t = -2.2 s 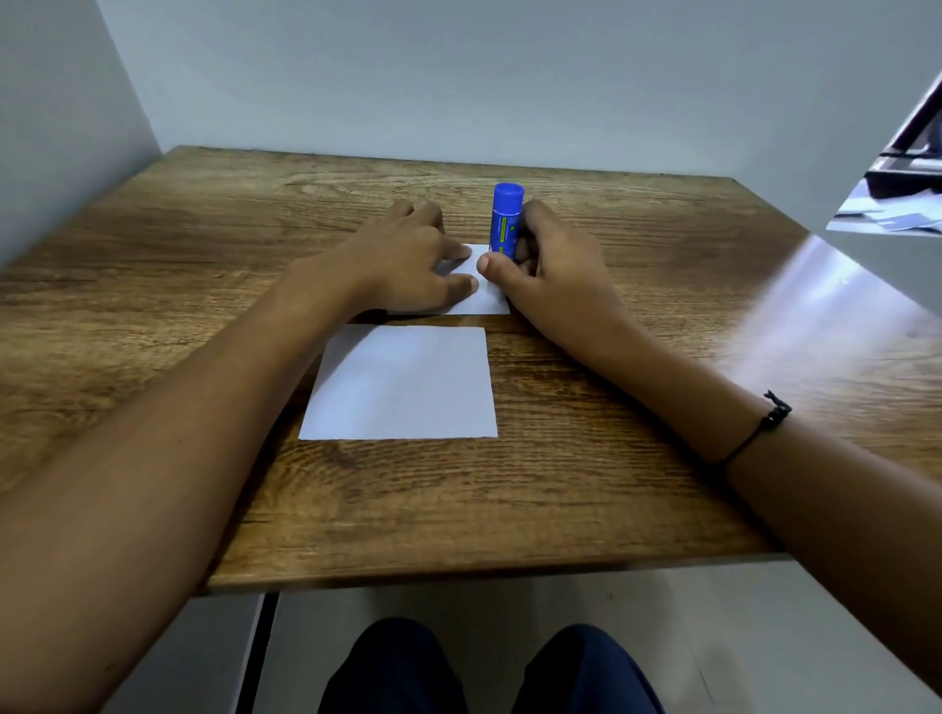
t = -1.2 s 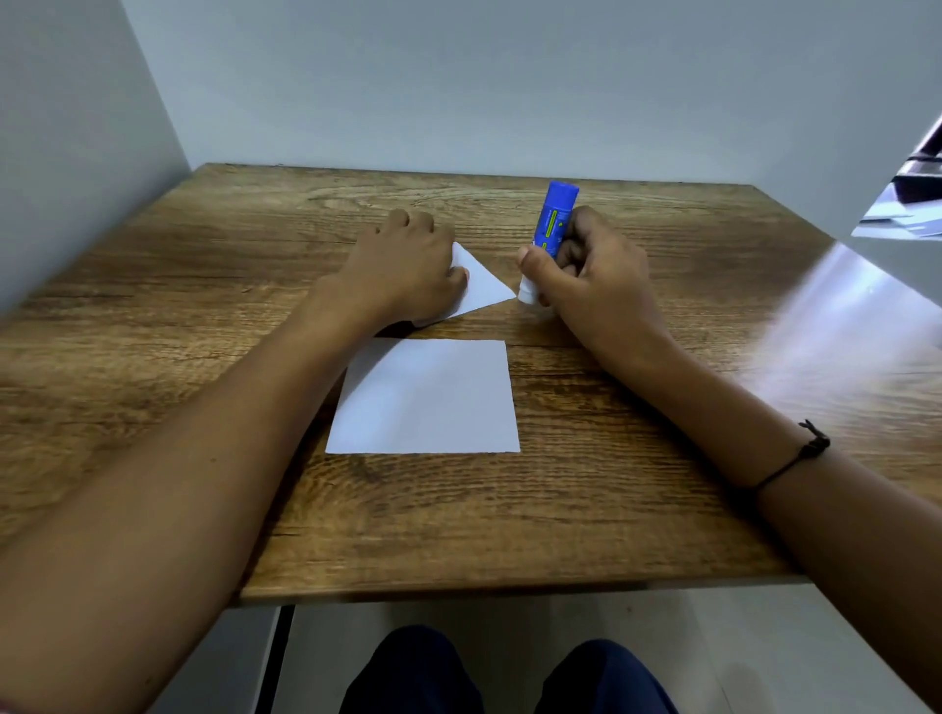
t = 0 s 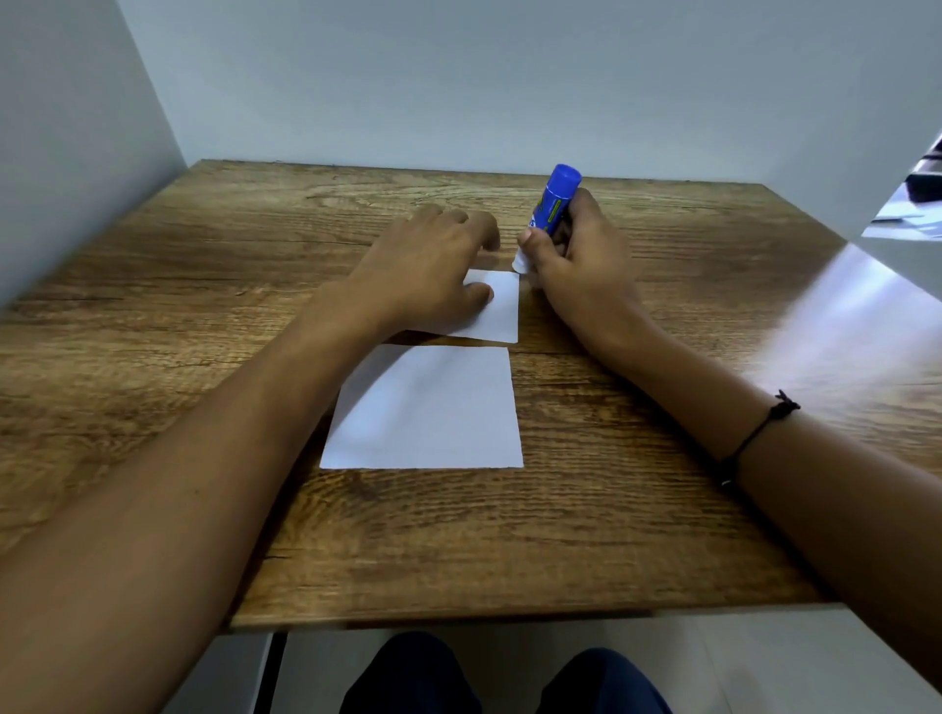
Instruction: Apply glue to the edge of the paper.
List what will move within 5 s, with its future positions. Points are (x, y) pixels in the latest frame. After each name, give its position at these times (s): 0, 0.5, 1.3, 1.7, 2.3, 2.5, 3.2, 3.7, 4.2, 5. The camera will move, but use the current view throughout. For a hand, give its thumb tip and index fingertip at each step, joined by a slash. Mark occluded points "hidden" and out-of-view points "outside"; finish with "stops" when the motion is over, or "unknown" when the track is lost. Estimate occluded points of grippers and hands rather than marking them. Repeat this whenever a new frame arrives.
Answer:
blue glue stick: (546, 216) (525, 209) (509, 212) (514, 217) (516, 236) (518, 243) (529, 270) (557, 246) (559, 239) (568, 235)
left hand: (493, 280)/(493, 239) (504, 300)/(499, 269) (503, 300)/(498, 268) (503, 301)/(496, 271) (500, 300)/(493, 268) (501, 300)/(493, 270) (497, 312)/(476, 291) (463, 311)/(486, 269) (485, 311)/(473, 283) (459, 296)/(497, 271)
right hand: (527, 221)/(537, 215) (507, 211)/(525, 207) (491, 223)/(511, 204) (493, 228)/(515, 214) (496, 250)/(516, 239) (496, 259)/(517, 246) (507, 284)/(525, 271) (532, 249)/(543, 251) (533, 244)/(545, 244) (545, 238)/(564, 226)

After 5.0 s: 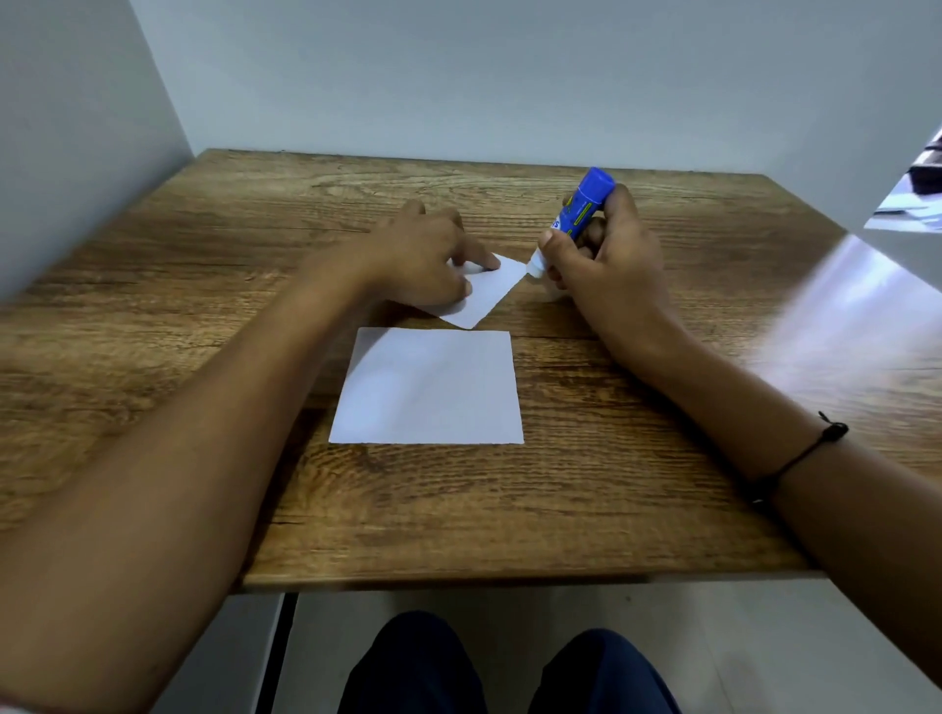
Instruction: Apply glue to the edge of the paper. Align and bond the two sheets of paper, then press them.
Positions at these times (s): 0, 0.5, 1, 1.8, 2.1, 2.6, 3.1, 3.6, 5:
blue glue stick: (571, 221) (523, 201) (502, 201) (585, 247) (665, 245) (690, 244) (640, 264) (626, 259) (630, 250)
white paper sheet: (465, 286) (468, 293) (466, 294) (466, 300) (473, 303) (480, 308) (466, 309) stops
white paper sheet: (431, 384) (431, 384) (431, 384) (431, 384) (431, 384) (431, 384) (431, 384) (431, 384) (486, 471)
left hand: (464, 281)/(501, 257) (506, 292)/(488, 254) (507, 287)/(484, 262) (506, 277)/(443, 260) (509, 272)/(436, 261) (508, 266)/(441, 279) (495, 234)/(432, 265) (474, 246)/(464, 225) (479, 364)/(479, 348)
right hand: (549, 223)/(567, 212) (505, 202)/(524, 187) (483, 211)/(505, 189) (554, 257)/(577, 247) (625, 245)/(676, 240) (683, 248)/(693, 241) (632, 275)/(606, 228) (600, 280)/(599, 234) (499, 397)/(531, 374)

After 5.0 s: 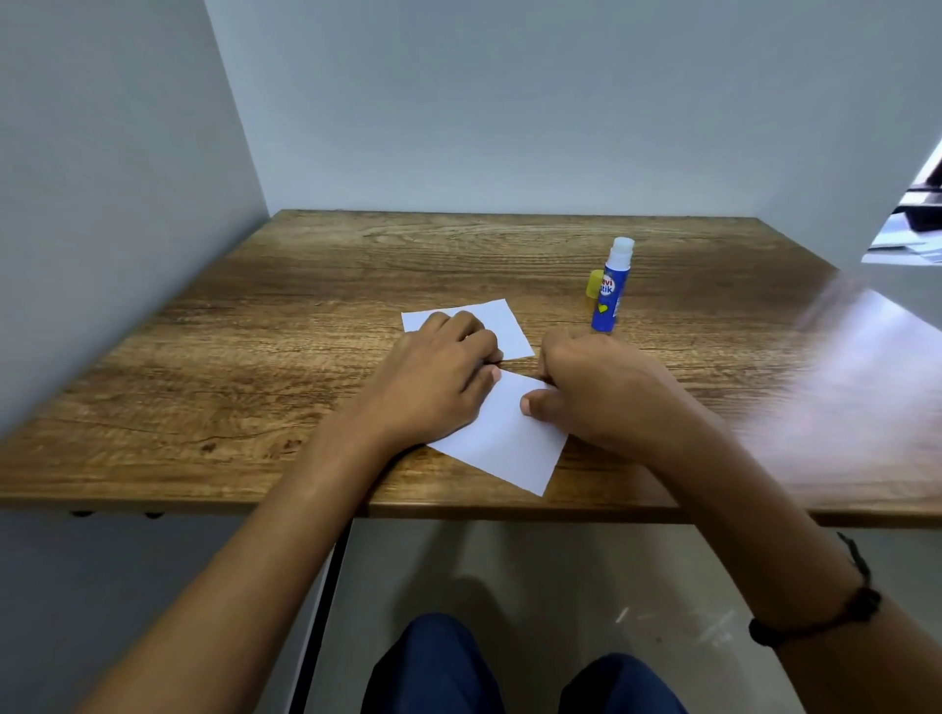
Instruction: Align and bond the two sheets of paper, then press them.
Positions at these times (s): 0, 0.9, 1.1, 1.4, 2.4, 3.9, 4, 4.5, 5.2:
white paper sheet: (497, 428) (538, 364) (492, 330) (518, 301) (510, 347) (505, 351) (505, 351) (505, 358) (482, 365)
left hand: (496, 364)/(497, 355) (457, 325)/(460, 335) (424, 312)/(424, 315) (406, 315)/(422, 302) (389, 381)/(432, 360) (432, 376)/(453, 331) (432, 376)/(452, 335) (429, 368)/(450, 356) (453, 370)/(439, 360)
right hand: (512, 389)/(537, 373) (545, 285)/(549, 309) (525, 303)/(525, 333) (544, 312)/(563, 325) (534, 335)/(539, 320) (530, 342)/(533, 309) (531, 343)/(533, 311) (550, 353)/(565, 315) (455, 375)/(467, 322)

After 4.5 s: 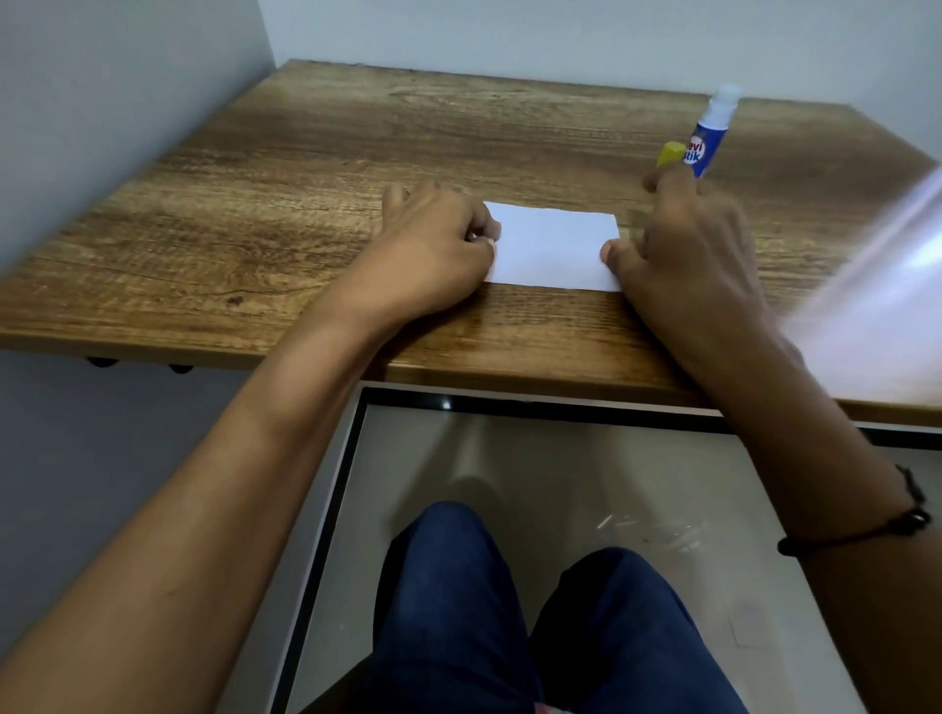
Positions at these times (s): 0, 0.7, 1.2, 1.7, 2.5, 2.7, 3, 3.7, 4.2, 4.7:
white paper sheet: (552, 246) (531, 241) (550, 249) (545, 257) (564, 210) (579, 218) (584, 183) (561, 158) (565, 186) (519, 202)
left hand: (480, 236)/(501, 227) (506, 242)/(488, 232) (548, 195)/(544, 183) (574, 179)/(556, 193) (563, 177)/(551, 194) (579, 175)/(560, 201) (585, 92)/(556, 130) (564, 66)/(546, 107) (602, 111)/(585, 111) (511, 126)/(508, 150)
right hand: (620, 229)/(643, 184) (510, 246)/(520, 193) (537, 244)/(562, 175) (539, 243)/(559, 170) (570, 185)/(592, 136) (602, 146)/(611, 180) (613, 129)/(630, 167) (600, 141)/(603, 165) (607, 134)/(608, 154) (610, 161)/(604, 181)

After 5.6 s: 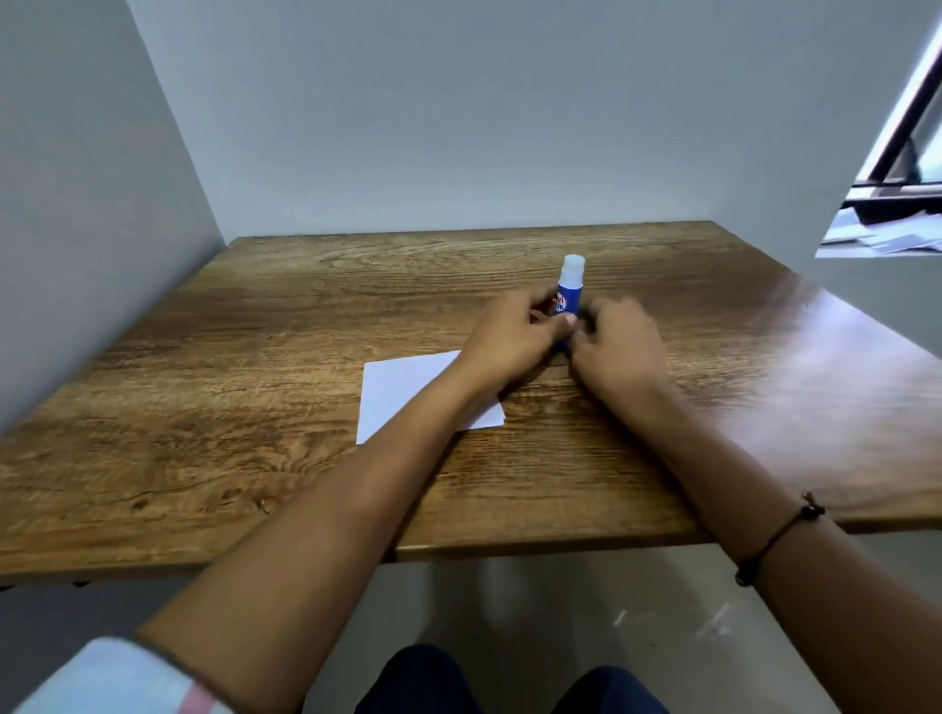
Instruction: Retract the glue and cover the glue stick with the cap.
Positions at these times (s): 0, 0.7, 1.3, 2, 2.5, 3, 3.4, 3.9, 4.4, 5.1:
blue glue stick: (568, 297) (488, 252) (490, 260) stops
left hand: (571, 318)/(578, 303) (494, 251)/(506, 252) (497, 253)/(511, 258) stops
right hand: (578, 320)/(580, 308) (493, 295)/(483, 309) (488, 300)/(477, 304) (494, 303)/(472, 301) (491, 297)/(469, 298) (490, 302)/(470, 300) (487, 303)/(472, 301) stops

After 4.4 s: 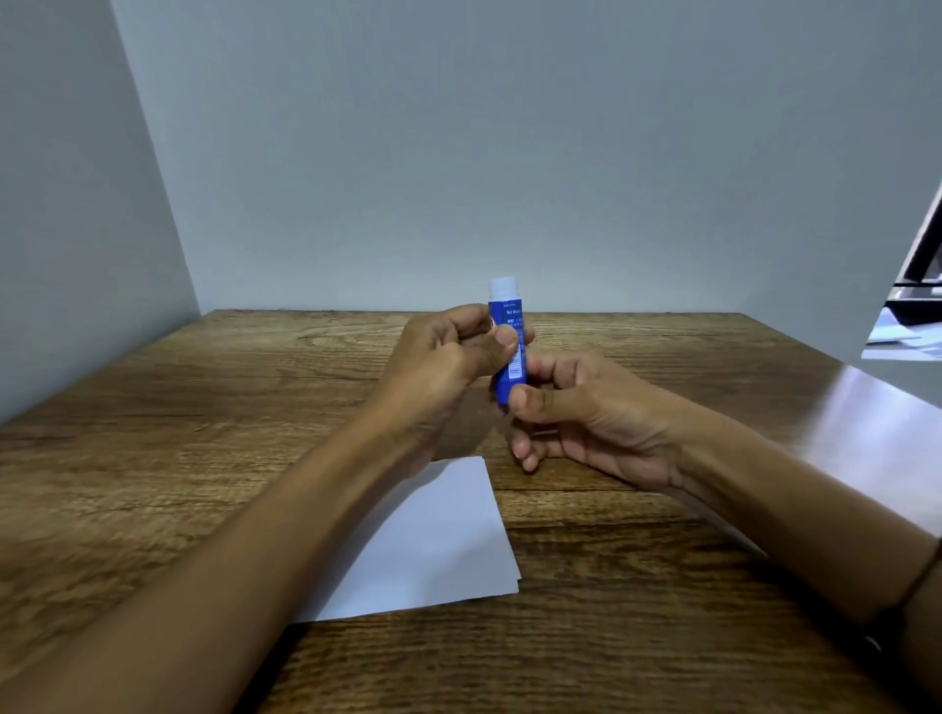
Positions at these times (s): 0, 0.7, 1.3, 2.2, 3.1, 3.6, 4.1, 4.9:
left hand: (517, 331)/(535, 335) (518, 332)/(537, 337) (520, 334)/(539, 334) (520, 328)/(539, 334) (523, 332)/(539, 335) (524, 331)/(538, 342) (524, 325)/(539, 333) (494, 313)/(532, 326)
right hand: (496, 401)/(487, 392) (501, 401)/(485, 395) (503, 401)/(479, 394) (507, 395)/(473, 392) (498, 400)/(478, 389) (508, 395)/(476, 389) (511, 391)/(477, 385) (575, 367)/(546, 342)

